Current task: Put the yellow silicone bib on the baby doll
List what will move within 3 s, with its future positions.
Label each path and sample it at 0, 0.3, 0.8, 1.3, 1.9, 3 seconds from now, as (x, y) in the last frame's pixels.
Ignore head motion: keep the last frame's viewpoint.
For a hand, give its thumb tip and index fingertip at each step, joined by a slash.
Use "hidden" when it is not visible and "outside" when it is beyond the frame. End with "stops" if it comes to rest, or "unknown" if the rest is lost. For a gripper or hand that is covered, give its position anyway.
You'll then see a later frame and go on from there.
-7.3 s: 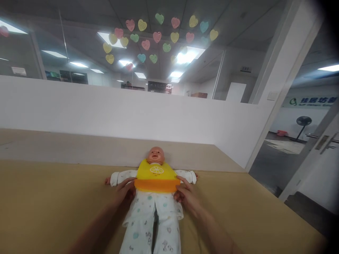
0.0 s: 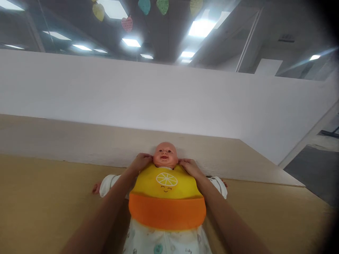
left hand: (152, 160)/(155, 161) (147, 161)/(149, 161) outside/(109, 251) outside outside unknown
right hand: (179, 163)/(176, 165) (189, 158)/(187, 157) outside outside outside unknown

